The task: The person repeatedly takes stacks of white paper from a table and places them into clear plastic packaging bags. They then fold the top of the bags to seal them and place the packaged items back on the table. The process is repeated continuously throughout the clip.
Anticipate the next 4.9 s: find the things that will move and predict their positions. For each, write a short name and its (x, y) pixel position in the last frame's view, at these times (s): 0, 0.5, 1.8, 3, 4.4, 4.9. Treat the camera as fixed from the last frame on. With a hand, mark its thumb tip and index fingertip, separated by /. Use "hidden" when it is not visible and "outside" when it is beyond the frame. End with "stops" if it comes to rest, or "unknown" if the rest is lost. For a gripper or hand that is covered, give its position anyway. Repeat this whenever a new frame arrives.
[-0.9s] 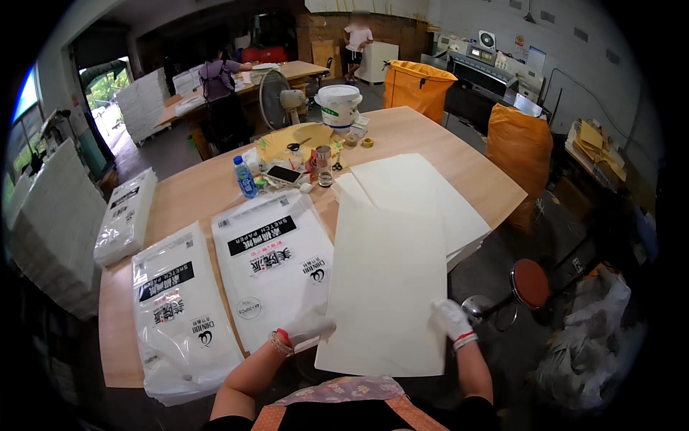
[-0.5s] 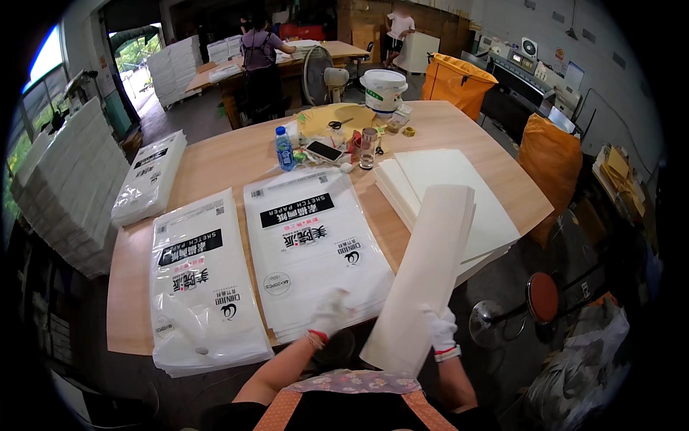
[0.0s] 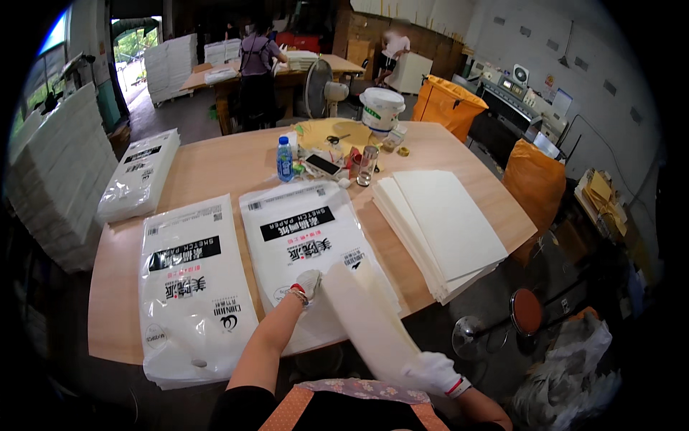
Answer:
white paper stack: (371, 321) (381, 320) (337, 302) hidden hidden hidden
clear printed plastic bag: (307, 253) (317, 254) (331, 295) (198, 287) stops
white paper stack: (450, 221) (450, 221) (450, 221) (456, 224) (431, 299) (368, 324)
clear printed plastic bag: hidden hidden (300, 204) (300, 204) (317, 259) (320, 259)
left hand: (326, 268)/(328, 274) (394, 272)/(396, 266) (290, 369)/(289, 367) (280, 383)/(275, 379) (332, 304)/(327, 303) (349, 205)/(350, 207)
right hand: (410, 373)/(411, 368) (412, 353)/(417, 350) (418, 352)/(413, 340) (448, 280)/(462, 259) (435, 333)/(437, 328) (404, 372)/(413, 366)

